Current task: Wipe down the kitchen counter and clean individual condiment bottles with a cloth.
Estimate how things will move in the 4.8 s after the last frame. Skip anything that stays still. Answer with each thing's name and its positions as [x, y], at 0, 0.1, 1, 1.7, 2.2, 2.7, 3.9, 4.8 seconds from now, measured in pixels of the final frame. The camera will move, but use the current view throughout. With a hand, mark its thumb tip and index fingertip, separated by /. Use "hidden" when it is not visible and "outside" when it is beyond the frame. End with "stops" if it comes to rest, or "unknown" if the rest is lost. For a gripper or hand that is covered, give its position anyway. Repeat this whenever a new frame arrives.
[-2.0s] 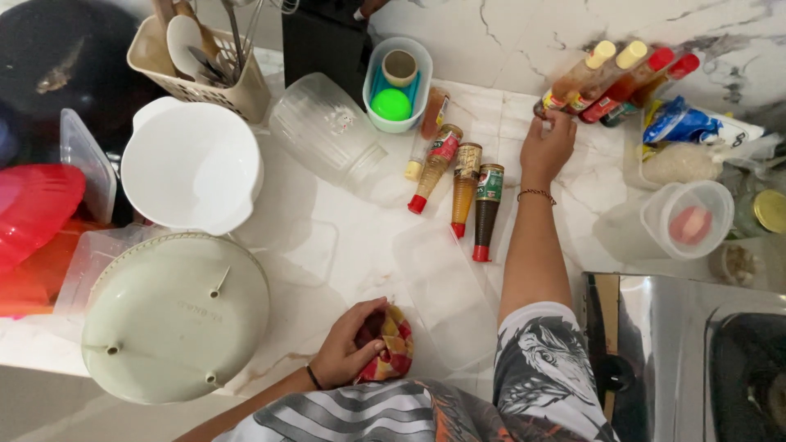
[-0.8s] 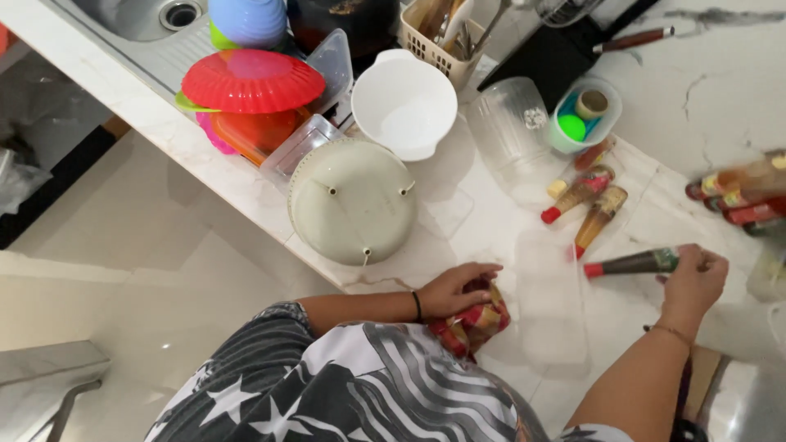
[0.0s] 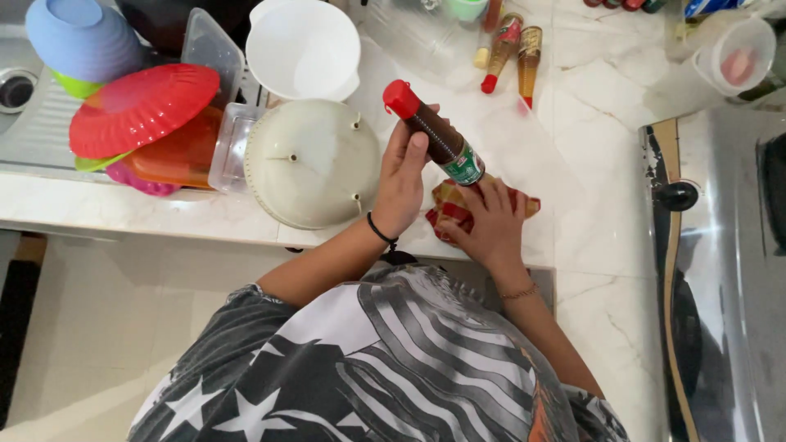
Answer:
red and yellow checkered cloth: [473, 209] [470, 202] [440, 194] [449, 162] [470, 213] [486, 190] [461, 226] [400, 270]
dark sauce bottle with red cap and green label: [436, 134] [422, 129] [394, 157] [452, 186] [450, 192] [450, 184] [434, 207] [364, 247]
left hand: [424, 135]/[436, 108] [401, 128]/[419, 104] [364, 141]/[402, 142] [440, 171]/[455, 155] [486, 209]/[469, 175] [463, 196]/[459, 169] [451, 221]/[444, 190] [358, 284]/[367, 240]
right hand: [449, 215]/[473, 186] [453, 221]/[466, 197] [459, 196]/[447, 154] [481, 161]/[452, 138] [474, 182]/[458, 178] [480, 201]/[480, 167] [484, 205]/[461, 173] [406, 241]/[385, 216]

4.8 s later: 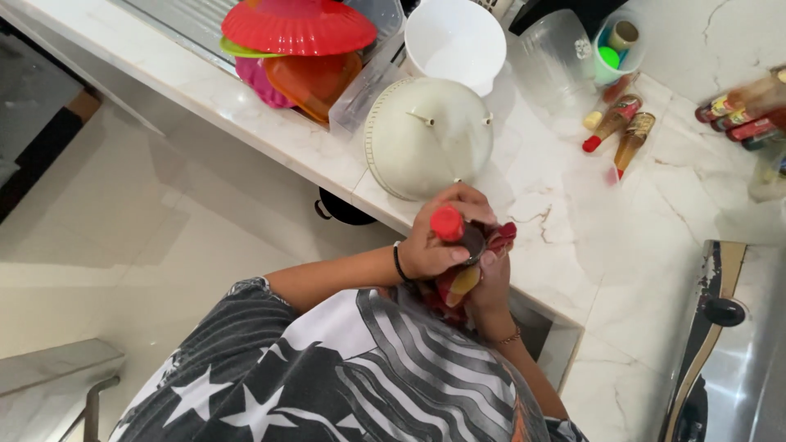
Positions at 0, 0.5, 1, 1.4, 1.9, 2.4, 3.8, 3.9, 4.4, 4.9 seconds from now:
red and yellow checkered cloth: [467, 273] [472, 269] [464, 295] [474, 285] [467, 283] [463, 271] [486, 211] stops
dark sauce bottle with red cap and green label: [462, 236] [442, 197] [462, 246] [448, 223] [430, 303] [464, 287] [729, 118] [731, 115] [734, 119] [732, 110]
left hand: [469, 262]/[489, 227] [429, 166]/[452, 163] [490, 259]/[488, 238] [469, 199]/[471, 201] [444, 318]/[446, 312] [460, 275]/[465, 269] [517, 233]/[524, 209] [513, 235]/[523, 212] [516, 239]/[526, 221] [514, 237]/[524, 219]
right hand: [492, 249]/[470, 220] [455, 257]/[490, 242] [504, 252]/[488, 223] [475, 268]/[510, 257] [479, 242]/[456, 234] [468, 247]/[477, 229] [678, 141]/[701, 141] [680, 136]/[703, 139] [681, 131]/[714, 137] [679, 135]/[686, 139]

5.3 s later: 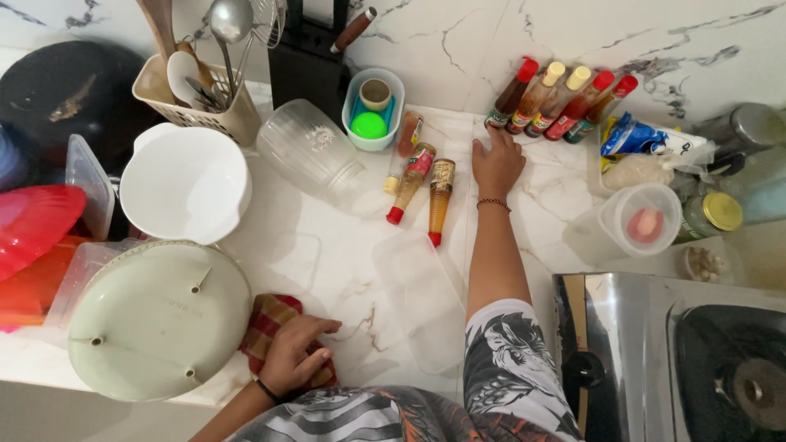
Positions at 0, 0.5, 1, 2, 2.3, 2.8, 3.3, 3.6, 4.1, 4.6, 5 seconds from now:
red and yellow checkered cloth: [281, 336] [286, 335] [294, 327] [352, 318] [301, 347] [372, 312] [327, 367] [343, 364] [381, 366] [364, 378] [358, 355]
dark sauce bottle with red cap and green label: [511, 95] [481, 106] stops
amber bottle with red cap and gold label: [440, 199] [440, 199] [476, 195] outside outside outside outside outside outside outside outside
left hand: [329, 351]/[333, 326] [331, 349]/[336, 327] [335, 348]/[337, 334] outside outside/[162, 433] outside outside outside outside outside [187, 439]/[225, 412]
right hand: [476, 143]/[489, 127] [463, 145]/[475, 141] [480, 161]/[509, 145] [325, 347]/[336, 334] outside [356, 417]/[328, 379] outside/[229, 423] [292, 414]/[281, 386] [323, 424]/[338, 386] [346, 390]/[326, 371] [315, 387]/[312, 359]

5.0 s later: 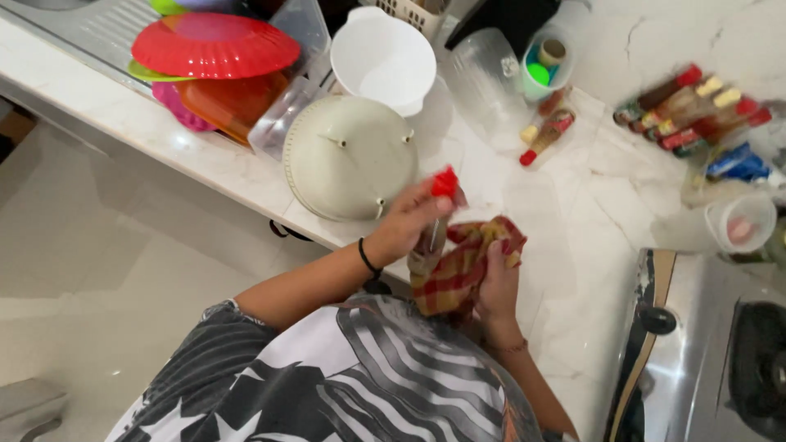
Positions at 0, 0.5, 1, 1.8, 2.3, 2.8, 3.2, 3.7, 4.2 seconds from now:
red and yellow checkered cloth: [467, 264] [442, 262] [431, 263] [443, 253] [432, 270] [432, 270] [432, 270] [446, 254] [448, 253]
amber bottle with red cap and gold label: [435, 221] [459, 222] [466, 201] [460, 221] [471, 190] [509, 163] [508, 162] [608, 101] [636, 91]
left hand: [451, 212]/[466, 212] [450, 220]/[466, 207] [433, 176]/[449, 157] [459, 242]/[463, 211] [468, 169]/[475, 160] [504, 160]/[504, 148] [483, 152]/[498, 134] [479, 210]/[482, 197] [470, 214]/[476, 208]
right hand: [496, 241]/[485, 226] [487, 233]/[469, 212] [491, 236]/[465, 215] [481, 229]/[465, 224] [456, 254]/[465, 205] [475, 220]/[506, 186] [485, 224]/[486, 190] [565, 136]/[586, 121] [604, 114]/[616, 106]

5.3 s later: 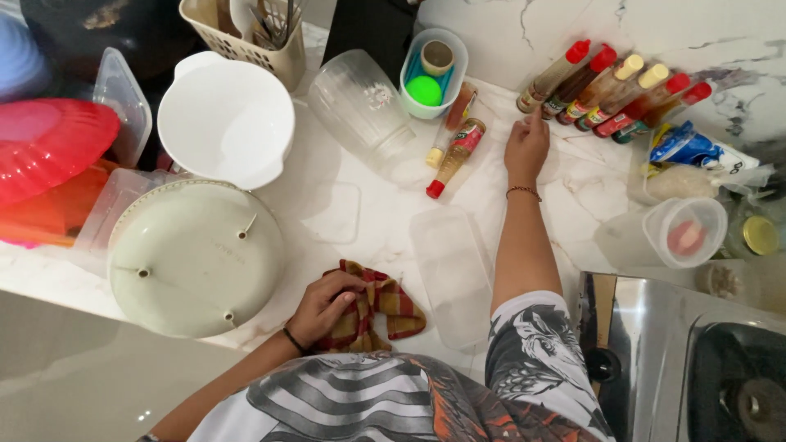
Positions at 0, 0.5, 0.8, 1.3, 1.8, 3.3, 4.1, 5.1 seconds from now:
red and yellow checkered cloth: [371, 309] [366, 302] [352, 321] [309, 369] [339, 318] [372, 331] [377, 351] [362, 341]
amber bottle with red cap and pink label: [457, 156] [448, 161] [513, 165] [356, 298] [298, 278] [301, 299] [302, 419] [299, 313]
left hand: [350, 294]/[360, 285] [348, 288]/[356, 282] [347, 293]/[351, 283] [349, 327]/[357, 292] [299, 308]/[293, 275] [309, 327]/[293, 283] outside [294, 323]/[310, 305]
right hand: [519, 124]/[537, 101] [461, 165]/[464, 142] [497, 186]/[525, 168] [345, 345]/[373, 285] [337, 338]/[347, 300] [364, 346]/[356, 318] [350, 370]/[369, 341] [356, 351]/[361, 314]

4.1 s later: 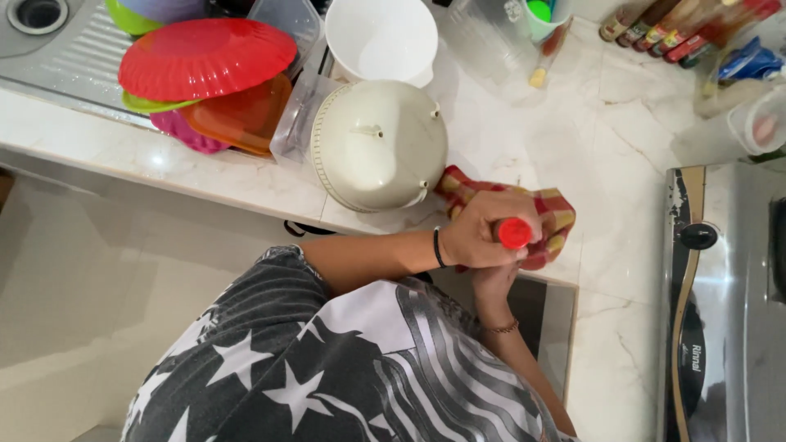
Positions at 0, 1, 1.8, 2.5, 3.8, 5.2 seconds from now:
red and yellow checkered cloth: [522, 219] [508, 212] [504, 219] [474, 223] [481, 234] [465, 216]
amber bottle with red cap and pink label: [507, 233] [468, 177] [460, 183] [462, 233] [512, 175] [601, 33]
left hand: [524, 241]/[529, 232] [485, 168]/[490, 160] [473, 187]/[478, 175] [486, 242]/[478, 228] [520, 193]/[519, 157] [470, 245]/[471, 201]
right hand: [496, 238]/[505, 218] [506, 218]/[501, 193] [512, 219]/[515, 194] [470, 203]/[453, 191] [507, 221]/[540, 168] [570, 60]/[579, 63]

